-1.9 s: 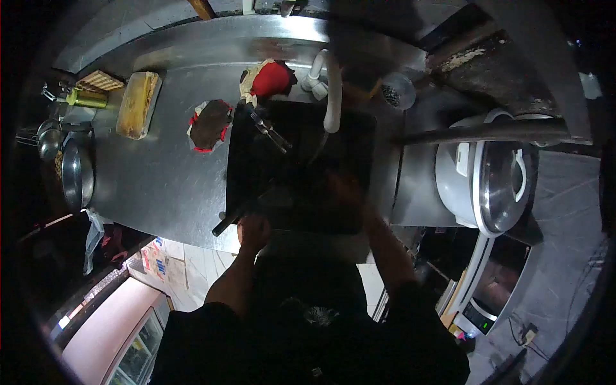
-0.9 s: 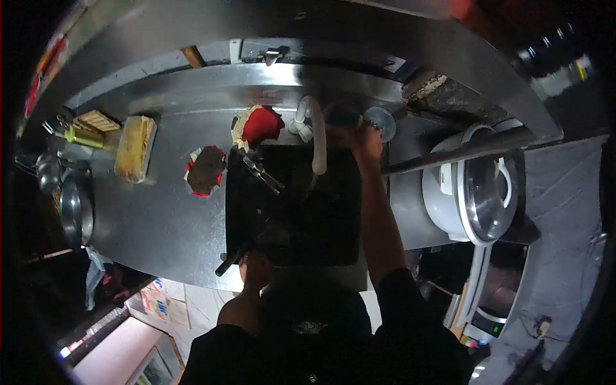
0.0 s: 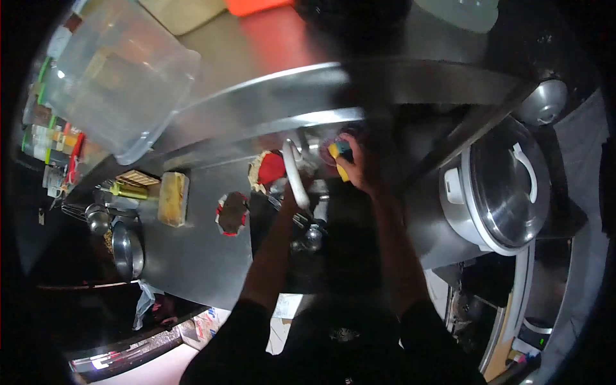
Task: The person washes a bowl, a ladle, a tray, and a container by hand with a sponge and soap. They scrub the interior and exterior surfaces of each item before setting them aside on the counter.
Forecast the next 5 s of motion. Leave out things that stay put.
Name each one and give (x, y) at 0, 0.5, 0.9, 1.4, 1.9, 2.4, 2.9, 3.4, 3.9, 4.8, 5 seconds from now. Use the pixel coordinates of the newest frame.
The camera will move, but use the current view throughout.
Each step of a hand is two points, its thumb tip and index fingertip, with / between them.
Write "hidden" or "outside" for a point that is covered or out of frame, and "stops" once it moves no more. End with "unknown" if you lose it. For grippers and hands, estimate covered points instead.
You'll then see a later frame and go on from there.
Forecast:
yellow and green sponge: (340, 159) (308, 252) (350, 268) (382, 283) (377, 274) (350, 267) (320, 269) (284, 288) (290, 253) (354, 273) (373, 283)
small metal spoon: hidden hidden hidden hidden hidden hidden (298, 275) (263, 290) (233, 274) (202, 254) (202, 254)
left hand: (302, 177)/(302, 166) (318, 177)/(315, 165) (319, 174)/(317, 169) (352, 244)/(356, 239) (341, 245)/(344, 237) (335, 301)/(335, 284) (306, 302)/(311, 291) (287, 306)/(292, 300) (247, 296)/(252, 296) (246, 257)/(240, 247) (317, 262)/(317, 258)
right hand: (338, 159)/(346, 140) (303, 247)/(299, 237) (347, 263)/(348, 250) (377, 277)/(380, 264) (381, 270)/(368, 265) (347, 256)/(339, 263) (317, 270)/(315, 259) (277, 261)/(274, 275) (286, 236)/(285, 237) (340, 274)/(351, 263) (365, 282)/(371, 272)

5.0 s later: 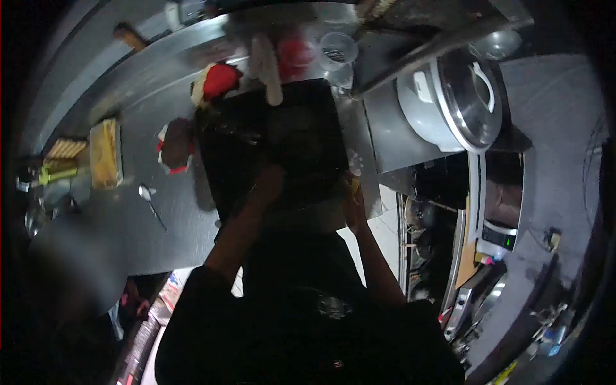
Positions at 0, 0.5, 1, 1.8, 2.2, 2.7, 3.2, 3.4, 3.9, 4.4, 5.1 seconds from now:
yellow and green sponge: (353, 185) (377, 224) (362, 212) (328, 202) (321, 199) (315, 174) (333, 186) (323, 192) (258, 227) (241, 216) (225, 205)
black ribbed bowl: hidden (303, 155) (310, 168) (285, 199) (270, 199) (280, 174) (270, 149) (270, 192) (256, 222) (217, 225) (221, 214)
left hand: (281, 178)/(280, 174) (308, 177)/(306, 175) (301, 160)/(302, 161) (231, 192)/(245, 204) (209, 191)/(233, 190) (239, 151)/(246, 169) (209, 170)/(220, 145) (229, 186)/(262, 159) (235, 230)/(247, 215) (190, 238)/(203, 219) (209, 230)/(199, 220)
right hand: (346, 184)/(347, 175) (391, 215)/(377, 210) (367, 201)/(360, 193) (324, 162)/(322, 164) (309, 171)/(310, 149) (315, 145)/(313, 138) (350, 134)/(329, 134) (336, 151)/(325, 148) (263, 223)/(258, 201) (246, 232)/(242, 217) (228, 214)/(220, 203)

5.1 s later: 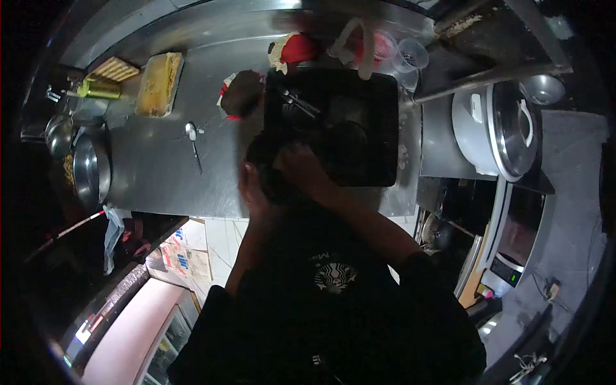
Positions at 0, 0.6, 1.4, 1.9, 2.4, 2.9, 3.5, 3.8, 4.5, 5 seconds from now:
yellow and green sponge: (283, 158) (370, 162) (420, 201) (427, 221) (392, 158) (354, 152) (391, 142) (362, 113) (372, 185) (302, 170)
black ribbed bowl: (276, 166) (212, 138) (206, 141) stops
black ribbed bowl: (346, 141) hidden hidden hidden (365, 157) (349, 157) (341, 133) (350, 142) (326, 156) (288, 151)
left hand: (260, 176)/(252, 165) (206, 157)/(194, 152) (352, 164)/(351, 162) (349, 162)/(351, 158) (347, 138)/(342, 147) (320, 126)/(316, 161) (295, 93)/(307, 111) (342, 92)/(328, 116) (286, 156)/(313, 154) (237, 162)/(261, 144)
right hand: (283, 167)/(279, 155) (366, 167)/(371, 160) (424, 205)/(423, 201) (439, 223)/(429, 210) (391, 159)/(403, 143) (338, 160)/(350, 146) (398, 115)/(395, 101) (357, 111)/(368, 96) (367, 169)/(371, 151) (302, 183)/(306, 157)

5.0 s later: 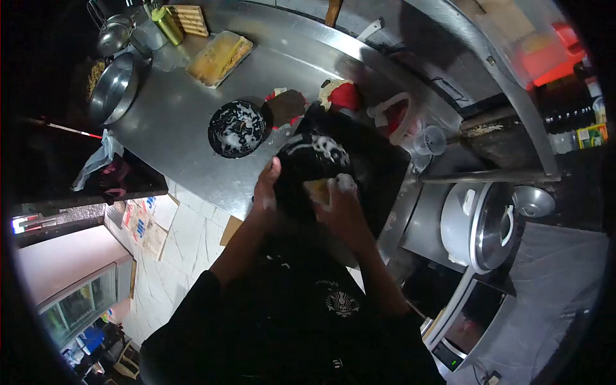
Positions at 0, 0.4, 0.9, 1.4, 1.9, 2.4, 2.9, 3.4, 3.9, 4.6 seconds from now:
yellow and green sponge: (319, 191) (293, 188) (293, 155) (345, 155) (389, 157) (420, 125) (400, 226) (383, 222) (378, 225) (422, 189)
black ribbed bowl: (314, 171) (303, 158) (301, 170) (273, 162) (236, 128) stops
long metal ladle: (299, 188) (299, 188) (299, 188) (299, 188) (299, 188) (299, 188) (300, 191) (324, 211) (360, 221) (391, 215)
left hand: (276, 157)/(298, 154) (269, 146)/(284, 141) (275, 148)/(284, 138) (255, 165)/(256, 155) (213, 139)/(212, 134) (218, 145)/(218, 146) (290, 195)/(289, 191) (296, 215)/(294, 220) (329, 213)/(320, 230) (353, 239)/(339, 234)
right hand: (314, 201)/(326, 183) (305, 188)/(303, 171) (291, 168)/(297, 157) (263, 185)/(259, 163) (380, 168)/(393, 157) (418, 131)/(428, 128) (392, 232)/(392, 226) (391, 233)/(386, 222) (376, 218)/(363, 210) (415, 186)/(410, 191)

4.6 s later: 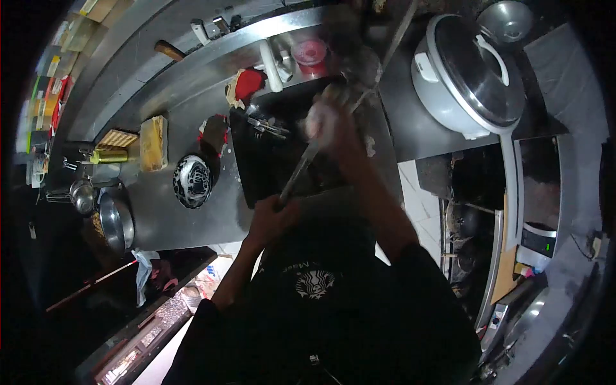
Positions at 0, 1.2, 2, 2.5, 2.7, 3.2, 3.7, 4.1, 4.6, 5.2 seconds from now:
yellow and green sponge: (327, 104) (261, 129) (269, 134) (274, 137) (304, 132) (299, 132) (283, 127) (271, 123) (258, 172) (337, 173)
long metal ladle: (308, 156) (250, 140) (256, 173) (244, 175) (263, 168) (270, 162) (261, 190) (237, 199) (157, 215) (173, 179)
left hand: (298, 202)/(289, 205) (249, 172)/(255, 174) (239, 197)/(231, 192) (249, 182)/(236, 180) (262, 177)/(256, 172) (273, 174)/(268, 174) (263, 198)/(255, 205) (237, 213)/(230, 213) (159, 214)/(159, 220) (175, 186)/(173, 182)
right hand: (316, 108)/(316, 116) (281, 98)/(257, 100) (293, 96)/(284, 106) (278, 156)/(272, 128) (294, 142)/(294, 114) (287, 130)/(285, 107) (307, 122)/(305, 114) (268, 141)/(270, 125) (254, 174)/(256, 168) (328, 183)/(337, 173)

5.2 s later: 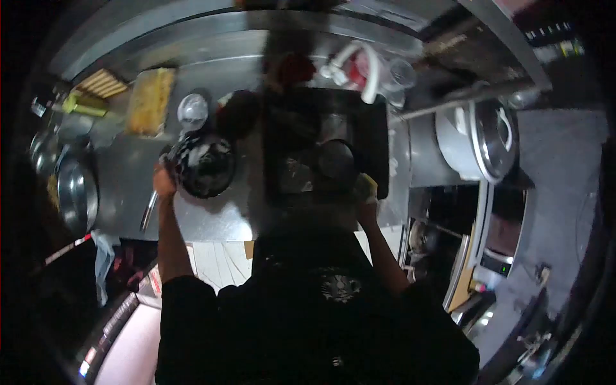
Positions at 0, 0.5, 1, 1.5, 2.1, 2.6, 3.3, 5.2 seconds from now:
yellow and green sponge: (365, 187) (381, 182) (377, 186) (388, 183) (394, 177) (397, 167) (418, 152) (353, 152)
small black bowl: (337, 159) (337, 159) (339, 159) (342, 159) (356, 183) (371, 173) (384, 161) (333, 159)
left hand: (172, 163)/(168, 157) (270, 155)/(262, 142) (338, 182)/(333, 175) (339, 177)/(335, 170) (364, 173)/(358, 163) (364, 150)/(354, 159) (391, 127)/(373, 149) (309, 148)/(301, 140)
right hand: (355, 194)/(364, 186) (370, 190)/(375, 183) (386, 190)/(383, 181) (392, 191)/(388, 184) (389, 188)/(392, 175) (384, 166)/(391, 165) (418, 142)/(410, 141) (365, 164)/(367, 151)

